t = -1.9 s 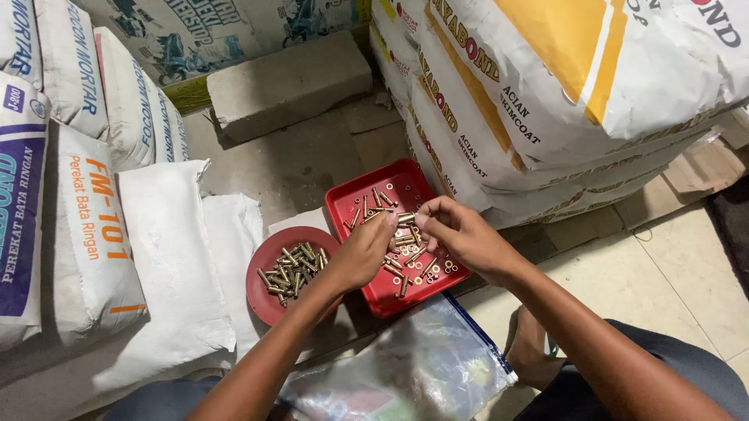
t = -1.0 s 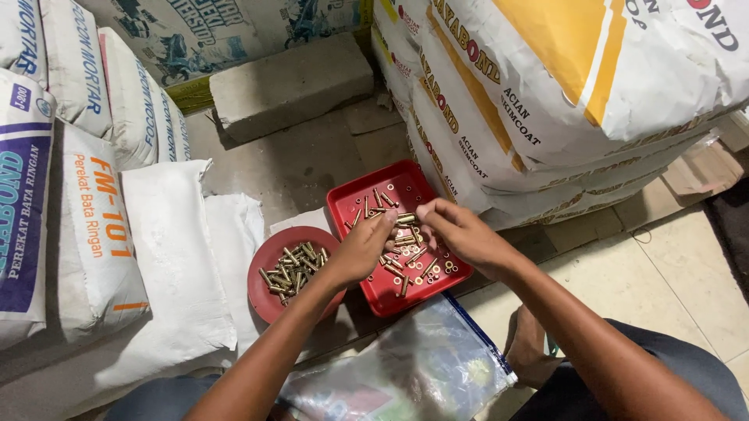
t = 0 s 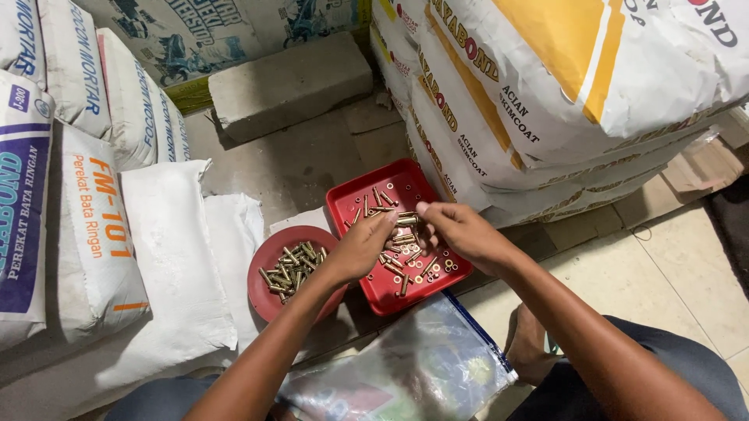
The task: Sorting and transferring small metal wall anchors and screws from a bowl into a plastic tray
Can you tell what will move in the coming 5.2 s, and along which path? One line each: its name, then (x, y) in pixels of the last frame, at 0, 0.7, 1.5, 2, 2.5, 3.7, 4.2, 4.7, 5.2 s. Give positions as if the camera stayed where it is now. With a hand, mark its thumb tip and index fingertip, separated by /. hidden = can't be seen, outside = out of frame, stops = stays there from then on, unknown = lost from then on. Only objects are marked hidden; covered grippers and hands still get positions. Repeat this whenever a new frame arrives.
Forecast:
left hand: (389, 220)/(394, 243) (385, 211)/(389, 237) (394, 223)/(394, 246) (384, 211)/(386, 237) (392, 224)/(393, 236) (390, 211)/(384, 237) (390, 210)/(384, 236) (380, 219)/(379, 197) (331, 270)/(331, 269)
right hand: (420, 210)/(419, 229) (417, 227)/(417, 219) (420, 220)/(419, 219) (417, 220)/(415, 211) (415, 217)/(412, 212) (414, 220)/(406, 200) (414, 214)/(409, 188) (419, 225)/(417, 193) (376, 297)/(372, 290)

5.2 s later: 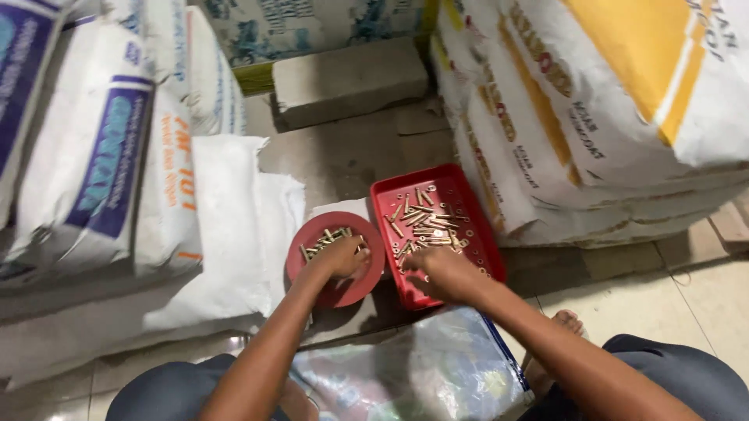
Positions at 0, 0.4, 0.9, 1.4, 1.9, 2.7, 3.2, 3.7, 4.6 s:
small bunch of brass wall anchors: hidden hidden hidden (397, 234) (447, 224) (453, 213) (449, 217) (450, 216) (455, 217)
left hand: (367, 251)/(365, 251) (333, 288)/(338, 274) (328, 293)/(337, 277) (384, 249)/(386, 250) (435, 214)/(438, 240) (438, 223)/(444, 224) (436, 227)/(439, 224) (433, 218)/(424, 246) (441, 217)/(429, 243)
right hand: (414, 279)/(410, 273) (349, 273)/(343, 259) (354, 267)/(347, 257) (400, 234)/(407, 226) (456, 235)/(462, 227) (463, 220)/(462, 212) (467, 218)/(466, 219) (465, 213)/(463, 229) (472, 217)/(462, 221)

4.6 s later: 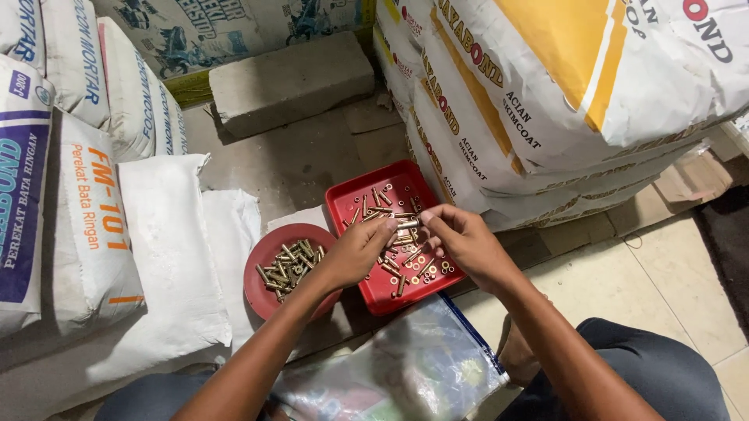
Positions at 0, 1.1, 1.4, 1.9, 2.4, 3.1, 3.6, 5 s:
left hand: (391, 224)/(383, 253) (382, 216)/(386, 245) (382, 214)/(382, 241) (386, 214)/(382, 243) (393, 225)/(403, 230) (305, 266)/(305, 258) (286, 303)/(286, 294) (406, 228)/(416, 237)
right hand: (424, 220)/(416, 224) (418, 223)/(416, 209) (422, 215)/(420, 205) (415, 226)/(413, 212) (417, 232)/(412, 216) (356, 281)/(350, 273) (314, 284)/(309, 280) (413, 249)/(417, 236)

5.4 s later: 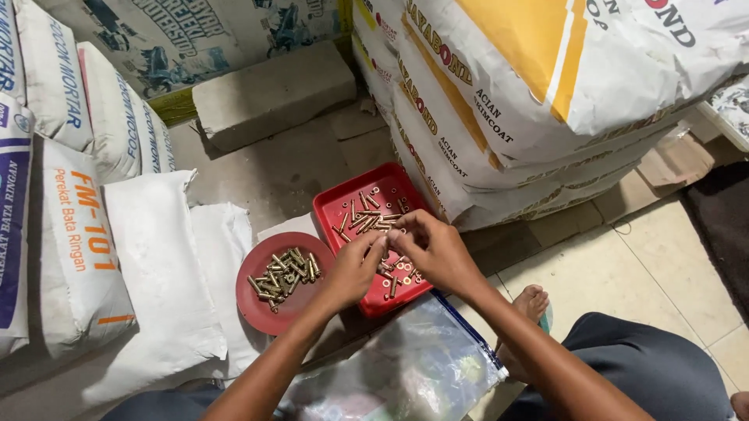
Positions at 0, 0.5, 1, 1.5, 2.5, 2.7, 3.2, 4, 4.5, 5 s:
small bunch of brass wall anchors: (390, 233) (394, 233) (385, 219) (393, 214) hidden hidden hidden hidden hidden hidden
left hand: (385, 240)/(393, 251) (383, 236)/(393, 249) (378, 227)/(379, 214) (378, 222)/(382, 199) (289, 301)/(287, 294) (288, 304)/(288, 297) (294, 292)/(295, 288) (389, 257)/(388, 270) (389, 234)/(379, 260) (377, 249)/(375, 271)
right hand: (395, 238)/(397, 229) (404, 219)/(403, 224) (402, 220)/(400, 216) (412, 208)/(407, 219) (322, 291)/(328, 282) (327, 274)/(339, 271) (323, 286)/(329, 278) (402, 241)/(408, 270) (407, 245)/(402, 237) (404, 242)/(400, 256)

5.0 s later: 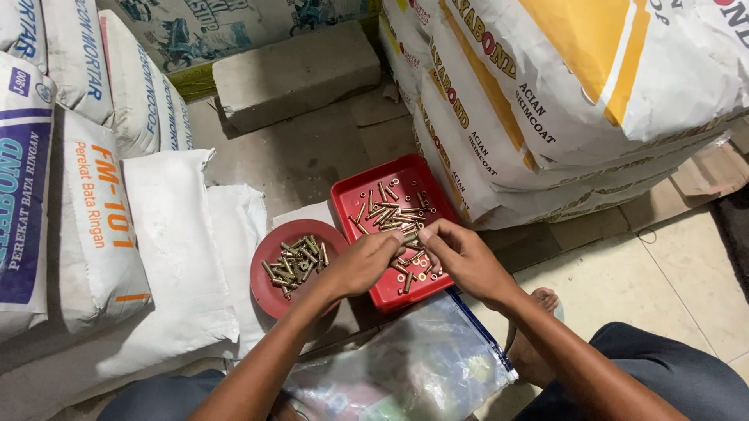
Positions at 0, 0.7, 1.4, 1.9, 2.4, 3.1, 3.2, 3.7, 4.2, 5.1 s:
left hand: (397, 243)/(394, 266) (394, 237)/(404, 253) (394, 237)/(396, 253) (388, 222)/(393, 249) (396, 237)/(404, 229) (397, 232)/(400, 245) (398, 232)/(395, 250) (397, 230)/(392, 250) (393, 222)/(389, 248) (390, 220)/(389, 248)
right hand: (425, 237)/(421, 252) (421, 230)/(420, 253) (422, 233)/(418, 229) (422, 230)/(409, 223) (427, 234)/(420, 246) (420, 236)/(418, 216) (428, 227)/(420, 234) (429, 226)/(423, 233) (424, 225)/(421, 234) (423, 221)/(416, 231)

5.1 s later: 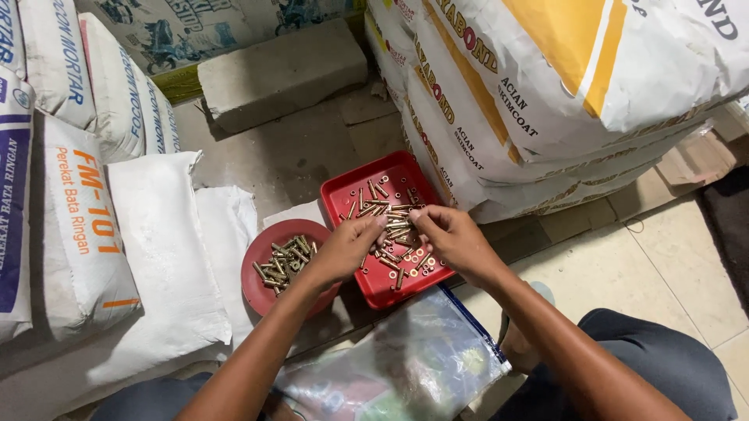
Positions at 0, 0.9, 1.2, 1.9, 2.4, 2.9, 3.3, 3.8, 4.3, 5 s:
left hand: (380, 218)/(378, 246) (374, 215)/(376, 240) (376, 215)/(369, 240) (389, 230)/(390, 206) (358, 229)/(362, 209) (298, 293)/(297, 289) (314, 311)/(312, 301) (318, 293)/(323, 270) (376, 249)/(386, 232) (382, 227)/(386, 253)
right hand: (412, 218)/(406, 228) (412, 220)/(407, 208) (401, 223)/(393, 215) (407, 223)/(406, 199) (389, 243)/(381, 233) (338, 276)/(350, 275) (336, 258)/(342, 260) (325, 274)/(343, 277) (406, 232)/(395, 232) (409, 234)/(401, 223)

